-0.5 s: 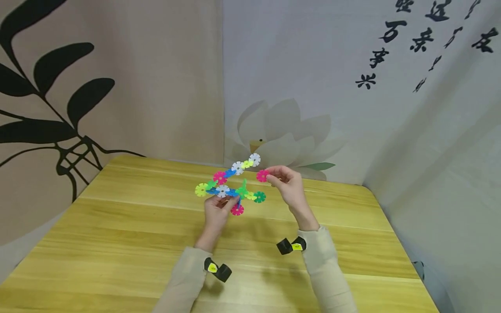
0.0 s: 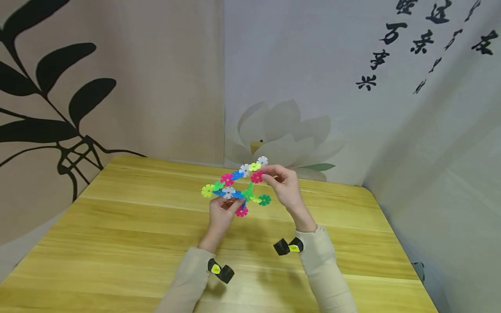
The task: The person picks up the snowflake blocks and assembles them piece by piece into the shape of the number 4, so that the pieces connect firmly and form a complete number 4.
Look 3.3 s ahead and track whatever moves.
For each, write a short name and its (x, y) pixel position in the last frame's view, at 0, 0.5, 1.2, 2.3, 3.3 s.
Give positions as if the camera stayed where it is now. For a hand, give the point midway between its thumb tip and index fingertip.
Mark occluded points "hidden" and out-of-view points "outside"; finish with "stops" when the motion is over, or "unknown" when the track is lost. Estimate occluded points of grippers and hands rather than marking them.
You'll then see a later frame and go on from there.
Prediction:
multicolored snowflake block assembly: (238, 194) (237, 195) (237, 197) (245, 200) (249, 218)
pink snowflake block: (257, 177) (252, 179) (250, 182) (255, 182) (258, 203)
right hand: (256, 173) (251, 177) (248, 179) (264, 200) (266, 218)

